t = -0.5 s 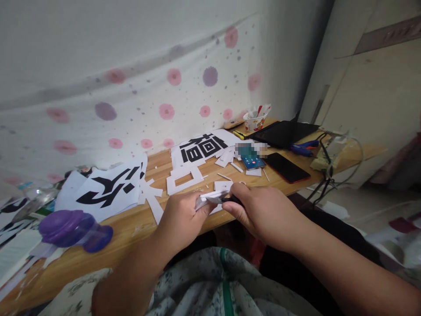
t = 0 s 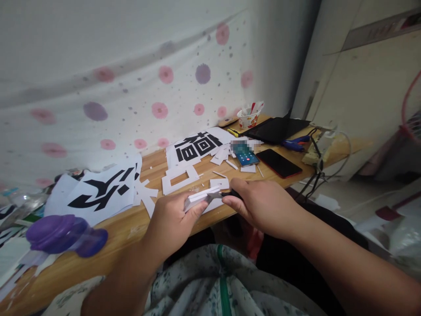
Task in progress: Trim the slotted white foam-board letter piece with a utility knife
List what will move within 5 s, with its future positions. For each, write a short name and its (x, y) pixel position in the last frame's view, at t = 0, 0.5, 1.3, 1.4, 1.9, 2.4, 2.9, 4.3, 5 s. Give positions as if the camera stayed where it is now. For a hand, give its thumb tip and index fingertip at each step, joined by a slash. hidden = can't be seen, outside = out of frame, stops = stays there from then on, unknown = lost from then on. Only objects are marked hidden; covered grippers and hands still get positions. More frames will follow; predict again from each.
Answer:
slotted white foam-board piece: (203, 198) (197, 202) (199, 201) (200, 201) (200, 202) (201, 204) (188, 226) (196, 238) (201, 220)
black utility knife: (234, 193) (238, 190) (221, 204) (221, 203) (222, 200) (228, 196) (245, 177) (251, 193) (234, 186)
left hand: (204, 200)/(200, 204) (197, 201)/(192, 210) (202, 201)/(196, 211) (205, 201)/(196, 213) (206, 203)/(200, 214) (202, 205)/(199, 213) (192, 204)/(193, 208) (206, 222)/(206, 228) (203, 217)/(212, 211)
right hand: (221, 197)/(234, 194) (231, 191)/(243, 190) (211, 209)/(223, 205) (210, 209)/(224, 205) (212, 206)/(225, 204) (219, 200)/(232, 197) (233, 181)/(235, 185) (238, 200)/(245, 204) (213, 208)/(217, 207)

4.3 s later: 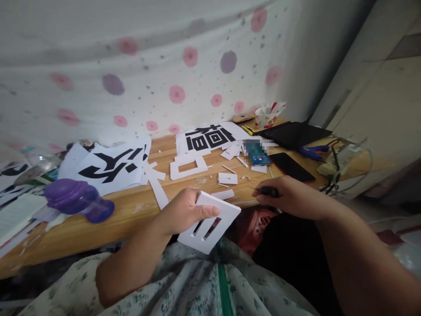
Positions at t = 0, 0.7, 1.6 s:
slotted white foam-board piece: (208, 224) (218, 208) (216, 171)
black utility knife: (266, 191) (257, 180) (259, 175)
left hand: (220, 211)/(217, 216) (220, 205)/(230, 201) (202, 178)/(207, 164)
right hand: (253, 195)/(257, 201) (232, 198)/(234, 198) (235, 183)/(230, 170)

